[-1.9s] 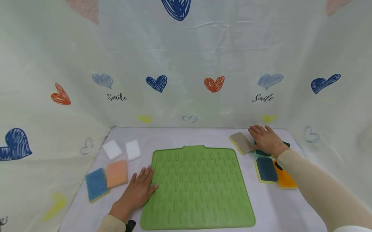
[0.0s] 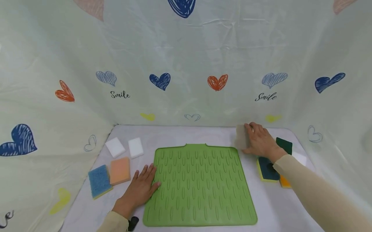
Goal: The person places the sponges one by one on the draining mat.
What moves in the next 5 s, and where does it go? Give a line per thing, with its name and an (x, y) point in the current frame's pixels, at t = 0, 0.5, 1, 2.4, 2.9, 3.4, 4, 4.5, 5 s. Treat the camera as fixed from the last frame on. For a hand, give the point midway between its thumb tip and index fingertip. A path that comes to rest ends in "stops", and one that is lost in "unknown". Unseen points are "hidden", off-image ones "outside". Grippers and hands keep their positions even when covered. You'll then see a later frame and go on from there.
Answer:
gray and yellow sponge: (243, 137) (225, 145) (203, 152) (164, 159) stops
right hand: (244, 138) (226, 146) (203, 153) (164, 160) (164, 160) (163, 160) (165, 157) (209, 146) (262, 142)

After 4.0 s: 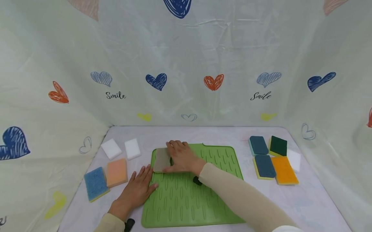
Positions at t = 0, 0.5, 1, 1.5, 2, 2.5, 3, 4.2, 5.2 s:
blue and teal sponge: (258, 145) (258, 145) (258, 145) (258, 145) (258, 145) (257, 144) (254, 139) (229, 142) (200, 152)
right hand: (163, 157) (206, 146) (257, 140) (264, 143) (260, 144) (258, 144) (256, 141) (230, 143) (200, 153)

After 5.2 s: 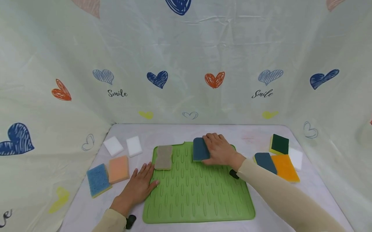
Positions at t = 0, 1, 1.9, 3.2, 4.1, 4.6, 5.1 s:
blue and teal sponge: (201, 150) (183, 156) stops
right hand: (201, 151) (182, 156) (181, 156) (199, 143) (266, 133) (282, 139) (267, 149)

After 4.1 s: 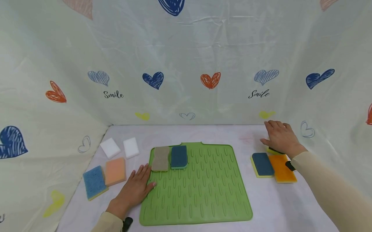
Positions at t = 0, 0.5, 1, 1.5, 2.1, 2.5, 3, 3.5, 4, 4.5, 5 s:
dark blue and yellow sponge: (263, 164) (263, 164) (263, 164) (263, 164) (262, 164) (261, 154) (249, 147) (237, 146) (225, 147) (211, 150) (200, 153)
right hand: (263, 133) (279, 139) (264, 149) (262, 163) (262, 166) (262, 156) (250, 149) (236, 147) (224, 148) (209, 151) (198, 154)

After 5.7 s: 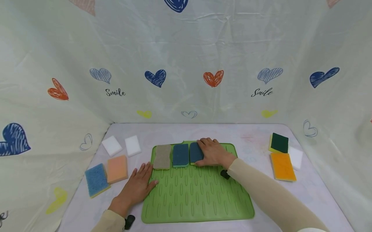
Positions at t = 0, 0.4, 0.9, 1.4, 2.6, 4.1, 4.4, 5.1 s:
dark green and yellow sponge: (279, 143) (279, 143) (279, 143) (279, 143) (279, 143) (278, 137) (275, 135) (254, 134)
right hand: (194, 153) (193, 153) (194, 153) (195, 151) (279, 141) (283, 142) (280, 138) (258, 136)

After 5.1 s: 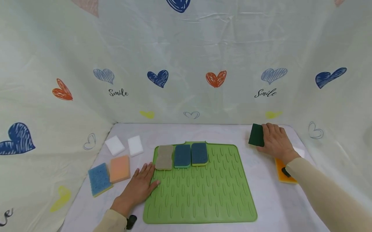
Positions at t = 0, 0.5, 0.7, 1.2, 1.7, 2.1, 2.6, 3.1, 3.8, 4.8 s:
dark green and yellow sponge: (257, 135) (244, 137) (240, 139) (227, 147) (219, 152) (216, 153) stops
right hand: (262, 138) (248, 138) (242, 140) (228, 148) (218, 152) (216, 154) (215, 154) (215, 154) (224, 147) (281, 161)

